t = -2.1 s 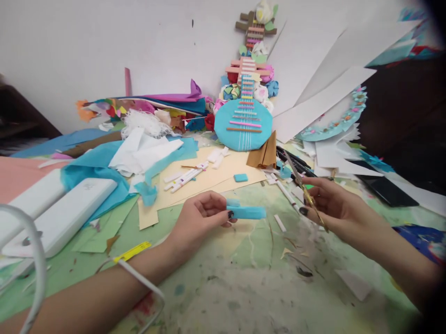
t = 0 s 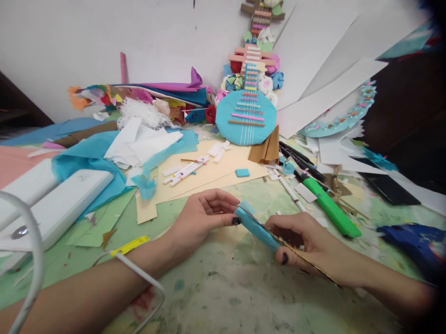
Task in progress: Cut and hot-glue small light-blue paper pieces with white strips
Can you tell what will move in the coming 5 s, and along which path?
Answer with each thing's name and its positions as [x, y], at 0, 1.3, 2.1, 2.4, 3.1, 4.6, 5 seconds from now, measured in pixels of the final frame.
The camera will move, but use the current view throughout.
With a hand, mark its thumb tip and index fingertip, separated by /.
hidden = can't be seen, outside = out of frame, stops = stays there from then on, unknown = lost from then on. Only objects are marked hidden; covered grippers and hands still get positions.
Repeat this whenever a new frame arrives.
gold-handled scissors: [280, 241] [286, 235] [295, 204] [291, 199] [274, 220] [272, 214] [270, 207]
folded light-blue paper strip: [255, 228] [256, 228] [257, 218] [258, 216] [232, 187] [233, 198] [236, 198]
left hand: [244, 219]/[239, 205] [241, 218]/[238, 204] [237, 220]/[246, 228] [248, 234]/[251, 210] [229, 197]/[228, 197] [234, 200]/[237, 200] [235, 199]/[236, 191]
right hand: [269, 256]/[282, 253] [273, 250]/[284, 250] [270, 214]/[281, 214] [265, 212]/[276, 205] [256, 225]/[265, 234] [252, 219]/[267, 229] [271, 213]/[271, 204]

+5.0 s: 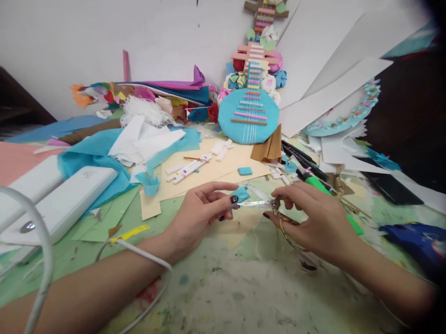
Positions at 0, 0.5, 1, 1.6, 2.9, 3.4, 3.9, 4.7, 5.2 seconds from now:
gold-handled scissors: [274, 205] [275, 210] [277, 213] [278, 215] stops
folded light-blue paper strip: [240, 195] [242, 205] [243, 207] [245, 208] [246, 211] [247, 212] [248, 212] stops
left hand: [239, 196]/[240, 189] [244, 214]/[246, 195] [245, 219]/[247, 198] [245, 222]/[249, 201] [248, 222]/[251, 203] [250, 224]/[252, 204] [250, 225]/[252, 205] [251, 224]/[252, 209] [244, 216]/[241, 217]
right hand: [274, 211]/[274, 202] [276, 215]/[275, 204] [277, 218]/[277, 206] [279, 223]/[280, 209] [281, 229]/[279, 209] [276, 233]/[274, 211] [278, 232]/[275, 211] [277, 230]/[280, 214] [266, 233]/[272, 229]

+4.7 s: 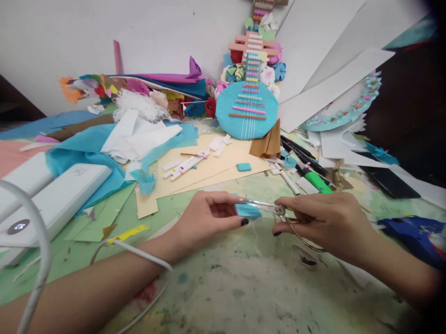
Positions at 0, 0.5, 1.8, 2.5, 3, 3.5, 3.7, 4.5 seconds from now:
gold-handled scissors: [279, 211] [279, 214] [278, 216] [288, 211] [281, 216] [281, 215] [280, 216] [285, 209]
left hand: [250, 220]/[251, 205] [243, 213]/[240, 214] [249, 218]/[254, 214] [250, 220]/[252, 216] [250, 219]/[250, 216] [251, 221]/[249, 218] [250, 221]/[246, 218] [244, 217]/[242, 220]
right hand: [277, 227]/[279, 210] [266, 229]/[271, 225] [271, 240]/[273, 220] [275, 234]/[284, 216] [273, 237]/[280, 214] [273, 234]/[283, 217] [271, 238]/[279, 215] [273, 228]/[288, 217]

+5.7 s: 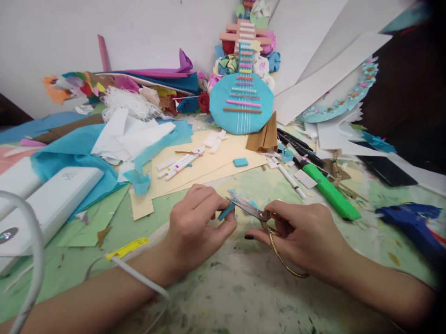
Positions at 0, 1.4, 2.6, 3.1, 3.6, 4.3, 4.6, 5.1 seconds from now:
gold-handled scissors: [263, 217] [289, 195] [282, 179] [284, 178] [279, 184] [260, 208] [258, 211] [259, 212]
folded light-blue paper strip: [226, 212] [226, 191] [233, 185] [247, 216] [240, 206] [233, 186] [236, 189] [237, 191]
left hand: [228, 207]/[229, 217] [225, 197]/[226, 193] [226, 186]/[231, 180] [239, 211]/[247, 202] [247, 212]/[245, 206] [237, 193]/[234, 190] [242, 197]/[239, 193] [243, 197]/[239, 193]
right hand: [250, 229]/[269, 226] [276, 206]/[292, 209] [284, 192]/[280, 173] [288, 190]/[286, 175] [283, 191]/[276, 177] [253, 228]/[253, 203] [251, 236]/[250, 213] [251, 234]/[250, 219]

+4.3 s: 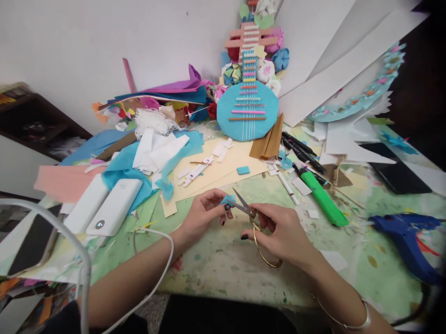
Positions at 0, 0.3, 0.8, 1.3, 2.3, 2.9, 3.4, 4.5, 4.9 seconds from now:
gold-handled scissors: [252, 215] [249, 217] [248, 218] [248, 217] [267, 196] [270, 195] [276, 205] stops
folded light-blue paper strip: [229, 200] [230, 204] [230, 206] [230, 206] [229, 198] [231, 204] [239, 207] [246, 205] [250, 202]
small white strip: [260, 215] [260, 215] [260, 215] [260, 215] [260, 215] [260, 215] [260, 215] [272, 193] [263, 200]
left hand: [231, 206]/[230, 202] [233, 210]/[233, 205] [234, 210]/[233, 205] [232, 210]/[232, 205] [227, 198]/[233, 194] [232, 201]/[230, 198] [240, 219]/[244, 212] [221, 189]/[224, 179] [250, 208]/[246, 206]
right hand: [242, 231]/[246, 211] [240, 236]/[242, 219] [240, 235]/[242, 223] [239, 234]/[240, 218] [262, 203]/[268, 194] [286, 197]/[279, 189] [287, 200]/[277, 195] [285, 201]/[275, 193] [273, 203]/[262, 201]

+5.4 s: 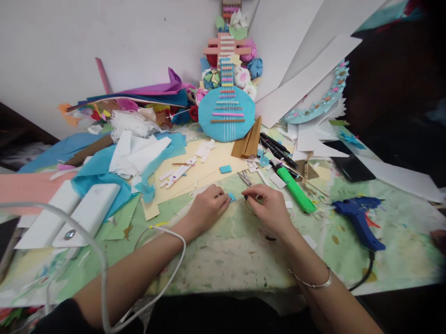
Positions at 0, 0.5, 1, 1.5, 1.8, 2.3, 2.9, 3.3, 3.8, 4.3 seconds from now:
gold-handled scissors: [248, 185] [248, 185] [255, 191] [246, 190] [237, 200] [237, 200] [237, 200] [254, 194] [247, 196] [248, 198]
folded light-blue paper strip: [231, 197] [229, 200] [227, 200] [216, 188] [214, 190] [213, 192] [212, 192] [212, 186] [233, 202] [219, 190]
left hand: [230, 199]/[228, 204] [227, 197]/[230, 196] [224, 203]/[222, 201] [215, 195]/[214, 186] [213, 196]/[214, 184] [211, 196]/[212, 185] [211, 197]/[213, 186] [213, 195]/[210, 184] [231, 212]/[231, 203] [219, 194]/[219, 191]
right hand: [250, 197]/[242, 196] [251, 198]/[242, 197] [259, 196]/[265, 189] [251, 199]/[248, 182] [241, 212]/[236, 191] [241, 211]/[236, 193] [242, 210]/[235, 193] [245, 201]/[245, 187] [232, 206]/[243, 201] [235, 206]/[243, 203]

